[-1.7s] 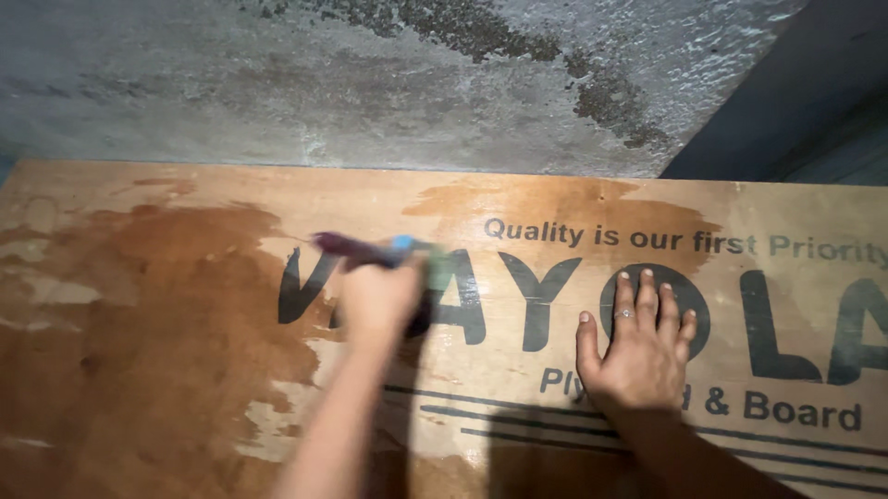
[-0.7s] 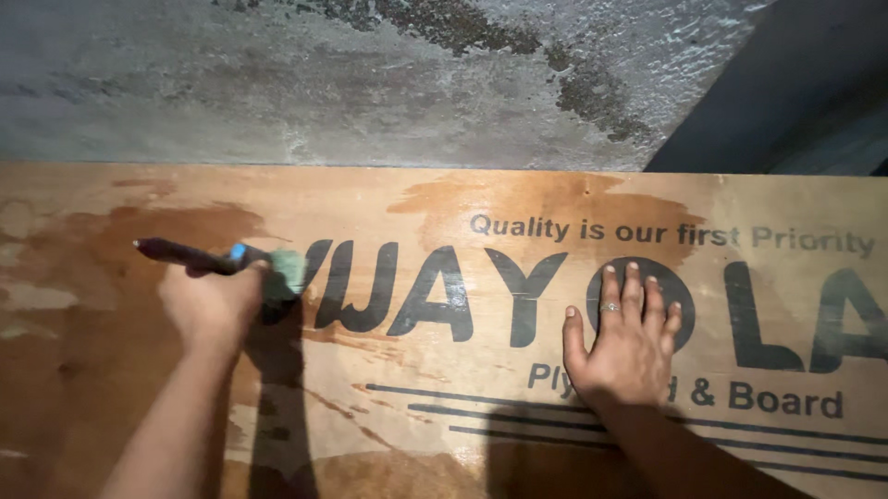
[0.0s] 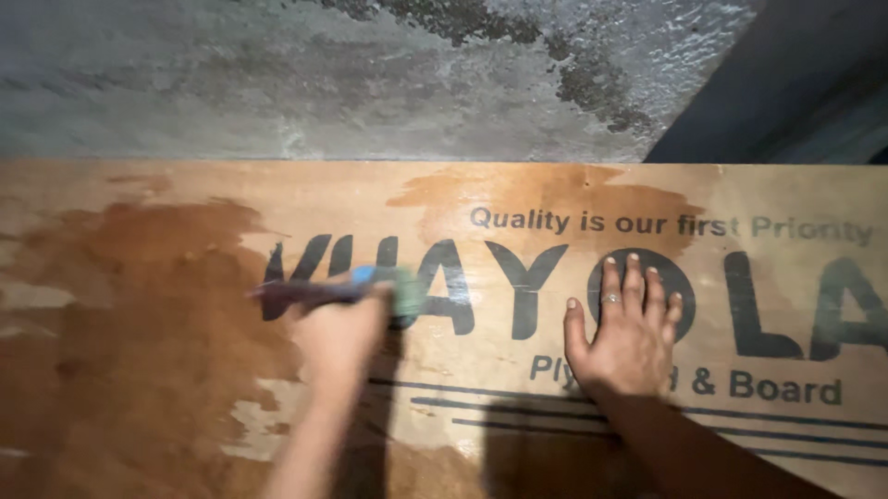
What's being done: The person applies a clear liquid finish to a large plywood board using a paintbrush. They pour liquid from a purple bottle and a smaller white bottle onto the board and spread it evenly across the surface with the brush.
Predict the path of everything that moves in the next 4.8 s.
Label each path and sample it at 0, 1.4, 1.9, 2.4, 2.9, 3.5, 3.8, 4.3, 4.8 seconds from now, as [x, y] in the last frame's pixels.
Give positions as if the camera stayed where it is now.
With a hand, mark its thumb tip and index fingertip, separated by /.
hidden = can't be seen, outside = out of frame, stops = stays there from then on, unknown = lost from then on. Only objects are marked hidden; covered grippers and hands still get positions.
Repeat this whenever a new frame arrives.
paintbrush with maroon handle and green bristles: [347, 290] [358, 466] [355, 462] outside outside [393, 480] [329, 459] [514, 457] [255, 425]
left hand: [383, 291]/[360, 291] [400, 433]/[383, 426] [333, 463]/[332, 424] [212, 481]/[187, 487] [347, 493]/[325, 481] [412, 460]/[402, 439] [378, 429]/[351, 442] [501, 442]/[492, 416] [282, 400]/[269, 393]

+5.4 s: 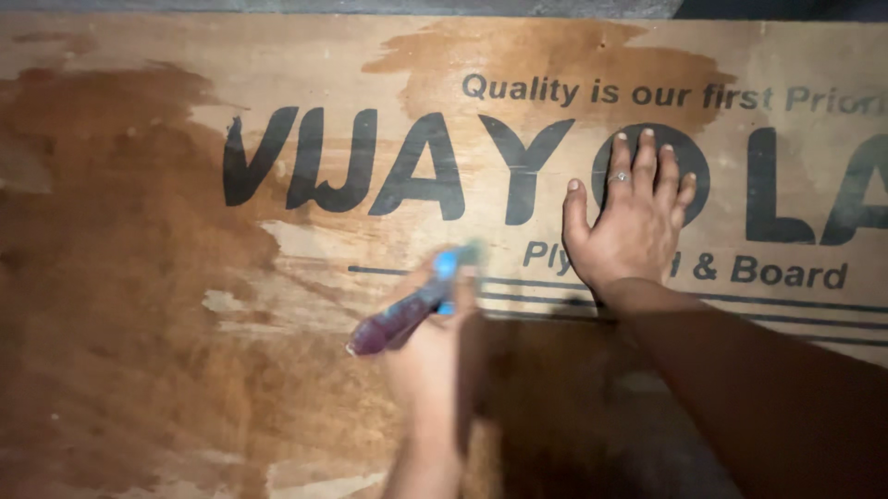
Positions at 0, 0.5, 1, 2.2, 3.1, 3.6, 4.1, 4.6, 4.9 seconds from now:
paintbrush with maroon handle and green bristles: [423, 295] [431, 320] [483, 395] hidden hidden hidden hidden outside [593, 487]
left hand: [446, 270]/[438, 241] [434, 306]/[426, 267] [554, 384]/[518, 347] unknown
right hand: [577, 186]/[627, 137] [585, 185]/[629, 129] [644, 370]/[668, 306] unknown

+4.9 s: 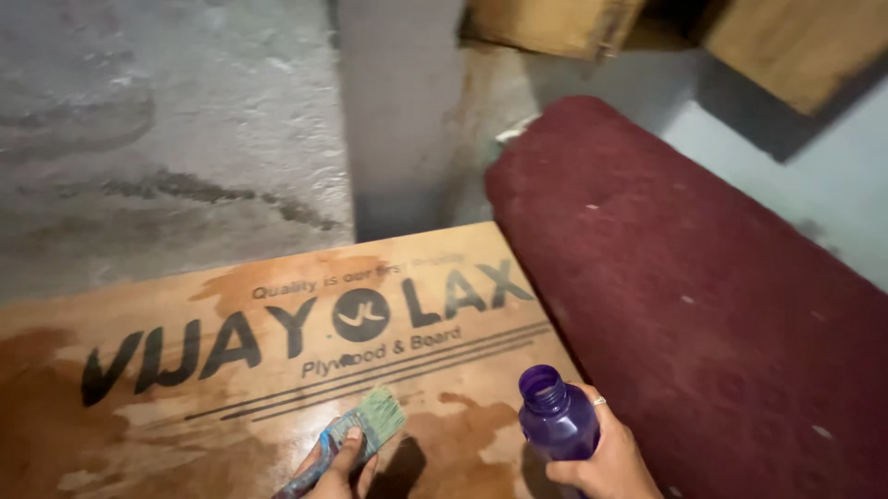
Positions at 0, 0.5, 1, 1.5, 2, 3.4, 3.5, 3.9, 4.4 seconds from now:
paintbrush with maroon handle and green bristles: [322, 457] [286, 406] [308, 391] [314, 395] [278, 402] [339, 445] [341, 453] [335, 490] outside
purple plastic bottle: [561, 430] [498, 357] [502, 374] [503, 389] [449, 373] [553, 418] [561, 428] [616, 470] outside
left hand: [354, 434]/[345, 419] [319, 372]/[315, 366] [338, 360]/[330, 359] [341, 368]/[331, 367] [305, 370]/[298, 367] [366, 411]/[360, 405] [370, 423]/[361, 419] [365, 455]/[353, 447] outside
right hand: [550, 465]/[557, 385] [480, 364]/[493, 312] [482, 378]/[490, 331] [483, 401]/[486, 356] [429, 383]/[433, 338] [548, 434]/[550, 395] [559, 453]/[556, 408] [609, 498]/[609, 434] outside/[732, 494]

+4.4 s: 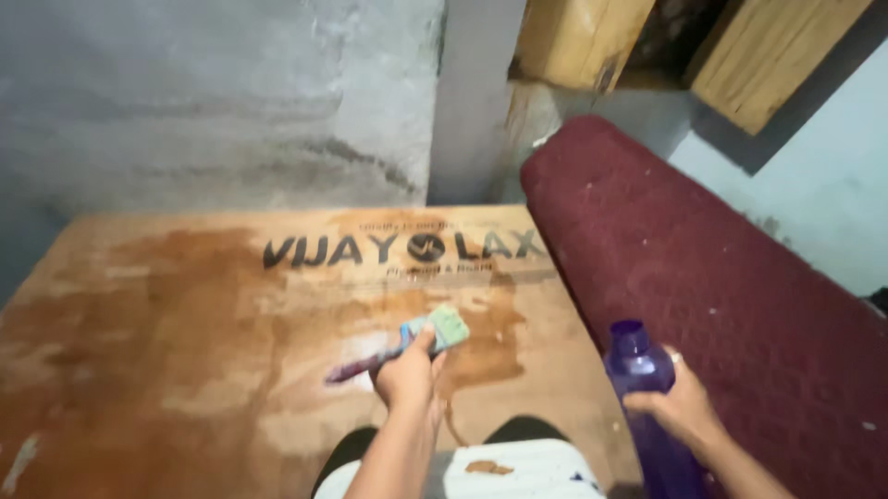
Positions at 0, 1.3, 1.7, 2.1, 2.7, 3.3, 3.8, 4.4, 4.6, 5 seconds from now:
paintbrush with maroon handle and green bristles: [400, 351] [425, 393] [431, 376] [391, 384] [401, 405] [394, 406] [379, 403] [324, 414] [325, 414] [352, 407]
purple plastic bottle: [652, 409] [609, 420] [580, 377] [554, 412] [544, 459] outside outside outside [511, 488] [550, 475]
left hand: [430, 327]/[418, 331] [445, 381]/[408, 376] [450, 368]/[454, 371] [415, 382]/[410, 396] [426, 413]/[420, 421] [419, 414]/[409, 429] [406, 411]/[399, 416] [356, 419]/[349, 426] [355, 419]/[349, 426] [381, 414]/[375, 420]
right hand: [628, 398]/[649, 348] [591, 441]/[615, 415] [571, 393]/[588, 355] [543, 430]/[540, 366] [525, 477]/[510, 409] outside/[530, 448] outside/[503, 487] outside/[452, 462] outside/[462, 438] [519, 484]/[509, 420]

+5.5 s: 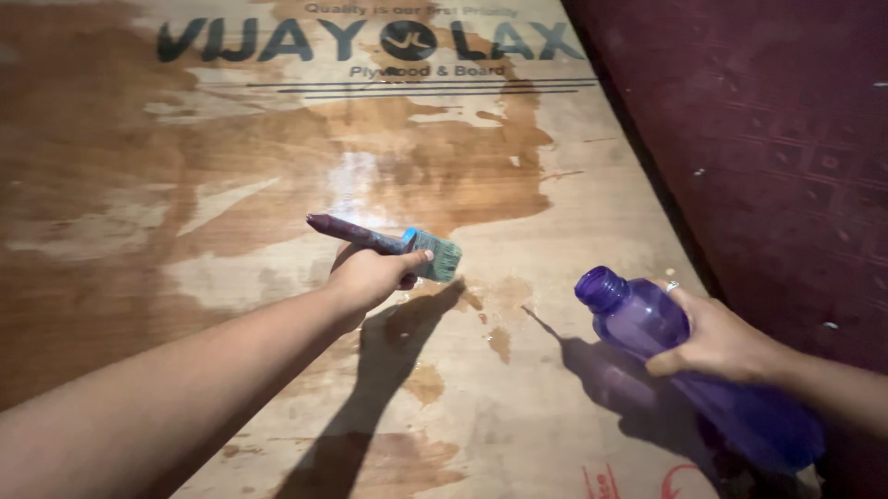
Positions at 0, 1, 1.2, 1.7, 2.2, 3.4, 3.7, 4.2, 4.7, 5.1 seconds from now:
paintbrush with maroon handle and green bristles: [390, 245] [529, 287] [543, 298] [554, 304] [549, 310] [331, 251] [318, 249] [320, 247] [327, 244] [330, 241]
purple plastic bottle: [694, 367] outside outside [727, 467] stops
small white squeeze bottle with red cap: hidden hidden hidden hidden hidden [518, 221] [485, 206] [492, 202] [508, 183] [504, 188]
left hand: [429, 257]/[420, 267] [569, 315]/[553, 323] [582, 327]/[562, 335] [593, 337]/[568, 346] [588, 346]/[564, 351] [375, 260]/[372, 267] [363, 253]/[361, 262] [365, 249]/[364, 261] [371, 244]/[369, 255] [376, 247]/[374, 254]
right hand: [644, 366]/[633, 289] outside/[859, 497] outside/[852, 498] outside outside [555, 242]/[505, 187] [523, 218]/[469, 168] [527, 214]/[470, 166] [540, 199]/[488, 145] [542, 202]/[488, 146]

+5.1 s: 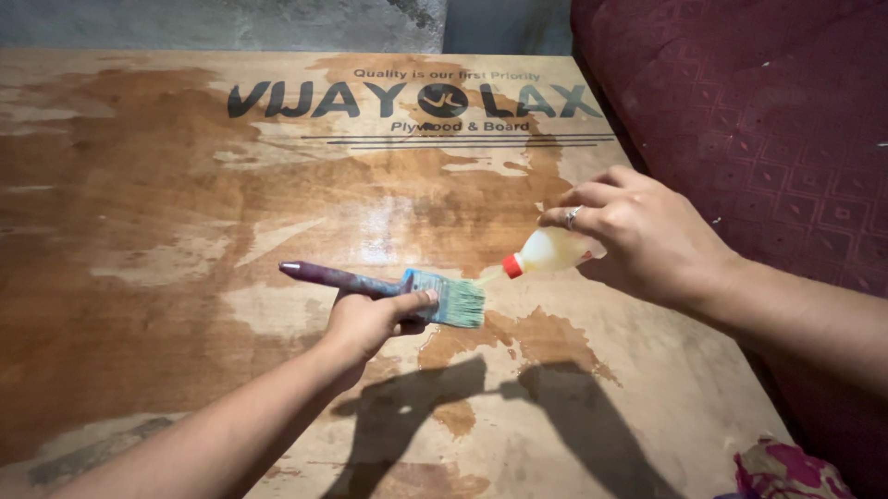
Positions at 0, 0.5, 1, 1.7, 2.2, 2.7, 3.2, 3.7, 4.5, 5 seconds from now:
paintbrush with maroon handle and green bristles: [388, 290] [411, 344] [414, 349] [425, 348] [424, 349] [431, 349] [421, 346] [415, 333] [237, 240] [284, 228]
small white squeeze bottle with red cap: [552, 251] [554, 242] [554, 248] [565, 251] [579, 247] [552, 250] [625, 222] [690, 201] [498, 95] [603, 93]
left hand: [431, 297]/[426, 303] [414, 340]/[454, 326] [415, 345]/[456, 331] [426, 340]/[471, 329] [428, 342]/[469, 330] [432, 344]/[478, 331] [424, 340]/[464, 327] [423, 327]/[458, 312] [254, 234]/[251, 206] [305, 224]/[302, 197]
right hand: [587, 265]/[539, 215] [587, 246]/[535, 209] [589, 248]/[534, 212] [599, 249]/[546, 217] [610, 247]/[561, 215] [588, 247]/[538, 218] [658, 232]/[619, 193] [701, 228]/[684, 177] [500, 120]/[507, 78] [598, 121]/[617, 78]

